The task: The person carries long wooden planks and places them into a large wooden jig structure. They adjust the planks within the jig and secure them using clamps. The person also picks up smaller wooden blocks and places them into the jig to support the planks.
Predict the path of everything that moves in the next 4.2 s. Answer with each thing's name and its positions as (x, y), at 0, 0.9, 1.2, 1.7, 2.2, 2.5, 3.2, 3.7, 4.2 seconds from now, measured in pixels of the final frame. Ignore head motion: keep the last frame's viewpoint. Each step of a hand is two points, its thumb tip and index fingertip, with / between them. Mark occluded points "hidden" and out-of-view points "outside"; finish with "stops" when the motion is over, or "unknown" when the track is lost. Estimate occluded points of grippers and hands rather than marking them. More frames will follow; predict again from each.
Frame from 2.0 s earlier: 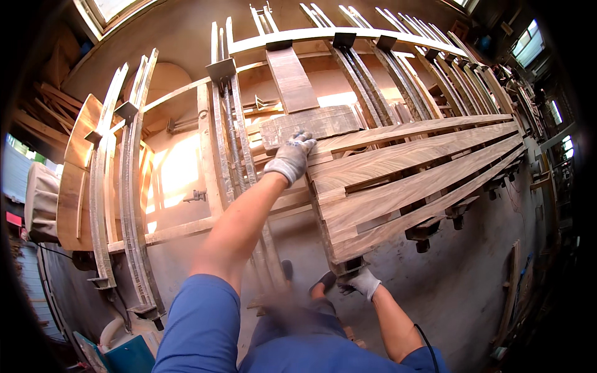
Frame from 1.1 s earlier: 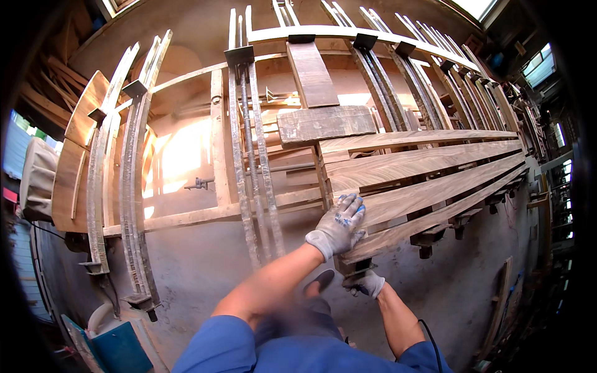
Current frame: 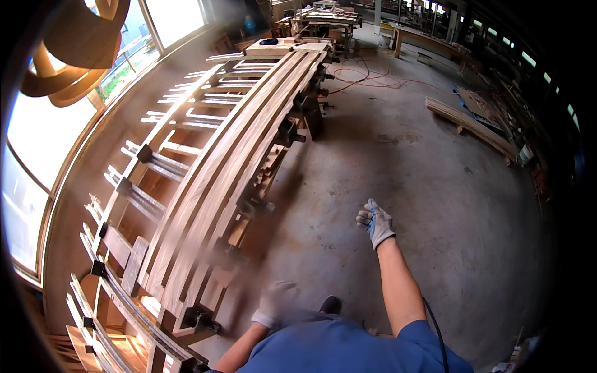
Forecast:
left hand: (296, 292)/(293, 285) (361, 167)/(359, 168) (383, 142)/(380, 143) (357, 152)/(353, 155) (366, 114)/(365, 115) (372, 102)/(370, 104) (383, 92)/(383, 94) (402, 58)/(401, 59) (409, 68)/(406, 71)
right hand: (372, 200)/(367, 206) (481, 230)/(482, 236) (447, 216)/(446, 223) (438, 192)/(437, 199) (428, 149)/(428, 154) (433, 138)/(432, 141) (436, 97)/(436, 99) (428, 96)/(428, 102) (448, 84)/(448, 86)

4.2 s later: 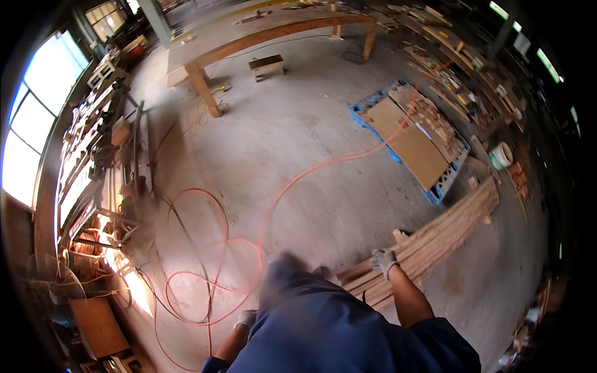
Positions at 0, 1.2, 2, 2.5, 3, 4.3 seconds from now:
left hand: (262, 311)/(261, 313) (253, 166)/(253, 165) (270, 87)/(271, 87) (271, 78)/(273, 81) (303, 57)/(304, 63) (314, 53)/(317, 58)
right hand: (373, 251)/(373, 252) (354, 130)/(355, 136) (327, 38)/(328, 41) (316, 17)/(317, 19) (323, 18)/(323, 17) (318, 14)/(317, 14)

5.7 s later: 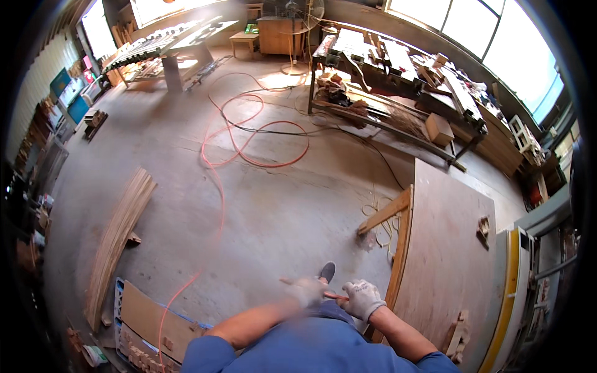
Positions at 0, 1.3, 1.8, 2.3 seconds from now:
hammer with orange handle: (315, 290) (266, 139) (286, 138) (292, 122)
left hand: (324, 295)/(321, 290) (266, 172)/(265, 175) (282, 189)/(283, 193) (294, 180)/(297, 177)
right hand: (344, 300)/(347, 294) (380, 149)/(382, 153) (361, 83)/(367, 79) (345, 69)/(348, 66)

